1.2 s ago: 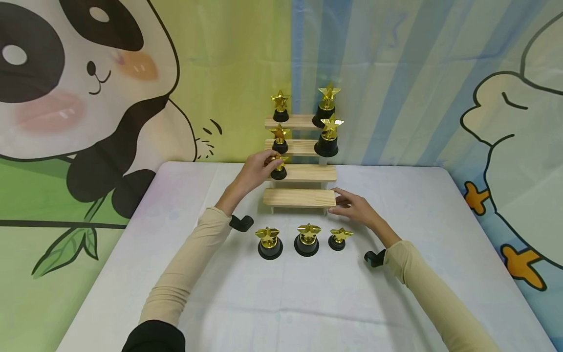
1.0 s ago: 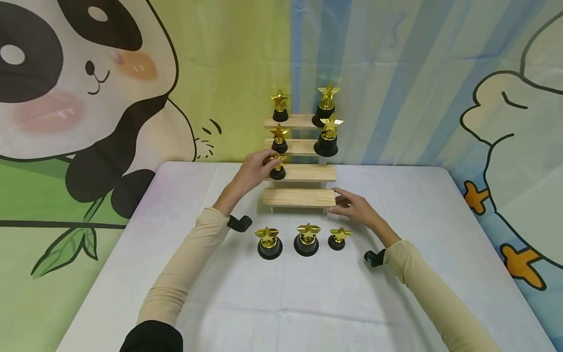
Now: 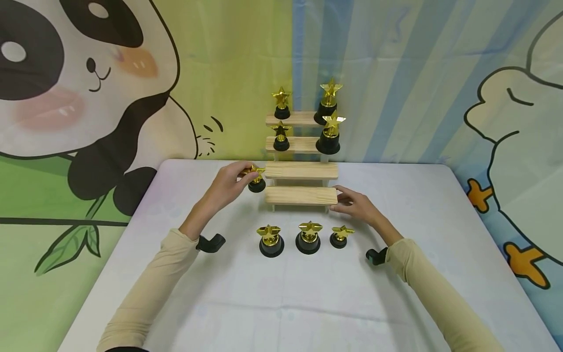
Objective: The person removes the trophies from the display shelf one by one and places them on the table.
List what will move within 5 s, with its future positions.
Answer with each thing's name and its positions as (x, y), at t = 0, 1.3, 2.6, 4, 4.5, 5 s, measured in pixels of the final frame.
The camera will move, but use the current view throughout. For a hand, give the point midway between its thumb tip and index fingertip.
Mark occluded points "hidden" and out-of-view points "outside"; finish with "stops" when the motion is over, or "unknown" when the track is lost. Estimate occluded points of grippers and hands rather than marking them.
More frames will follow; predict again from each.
small gold star trophy: (256, 180) (234, 219) (232, 239) stops
left hand: (255, 174) (232, 213) (230, 236) (217, 224) (228, 197) (254, 168)

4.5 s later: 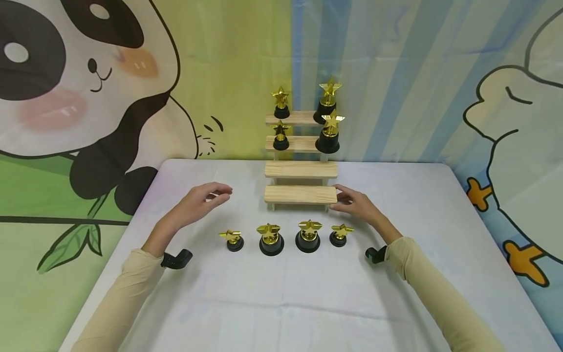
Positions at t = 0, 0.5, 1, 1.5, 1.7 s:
left hand: (228, 196) (254, 167) (304, 125) (334, 111) unknown

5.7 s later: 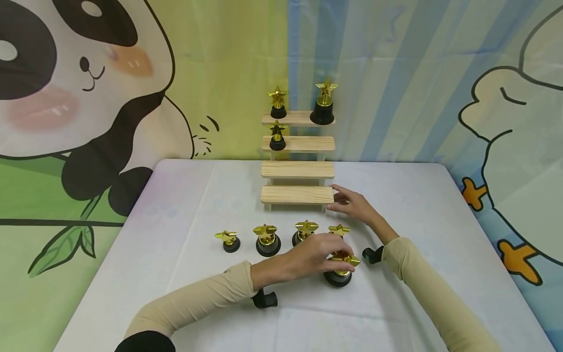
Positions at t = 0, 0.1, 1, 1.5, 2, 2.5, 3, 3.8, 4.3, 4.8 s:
small gold star trophy: (277, 137) (277, 137) (277, 137) (277, 137) (277, 137) (277, 137) (277, 137) (277, 137) (288, 141) (296, 161)
left hand: (351, 266) (352, 268) (354, 266) (353, 266) (343, 234) (286, 142) (272, 120) (277, 124) (284, 124) (293, 146)

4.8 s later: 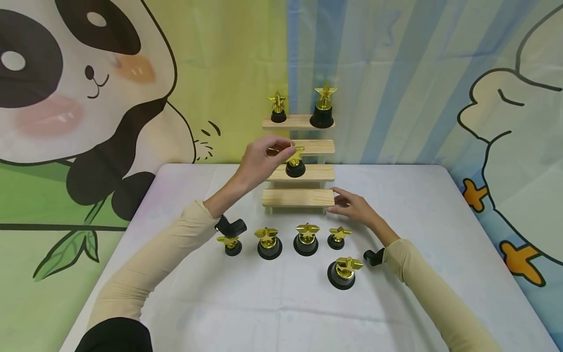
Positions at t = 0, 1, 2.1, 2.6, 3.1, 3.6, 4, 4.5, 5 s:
small gold star trophy: (295, 162) (309, 234) (307, 264) (308, 270) stops
left hand: (292, 149) (313, 229) (311, 261) (312, 267) (313, 270) (312, 272) (310, 272) (309, 268) (310, 262)

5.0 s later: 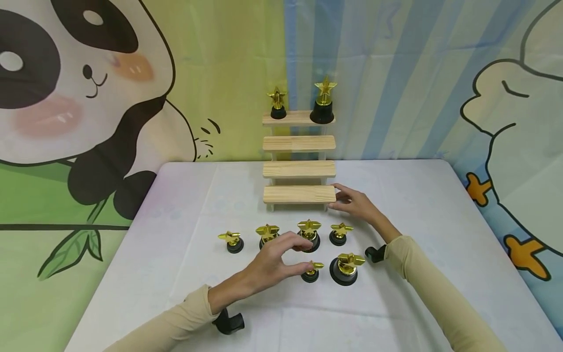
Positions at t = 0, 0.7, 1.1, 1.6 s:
left hand: (311, 259) (320, 190) (317, 136) (317, 84)

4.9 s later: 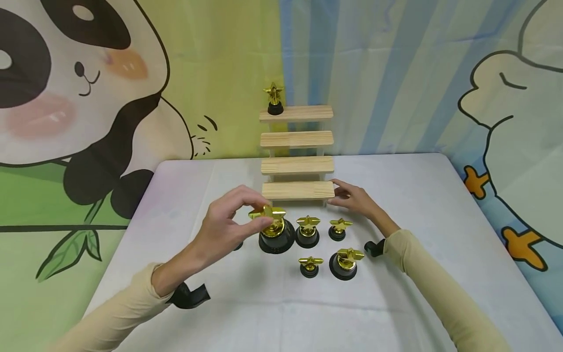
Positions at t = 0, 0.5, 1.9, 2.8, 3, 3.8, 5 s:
large gold star trophy: (274, 230) (270, 252) (269, 270) stops
left hand: (268, 218) (267, 245) (266, 266) (261, 259) (256, 251) (254, 218) (265, 87)

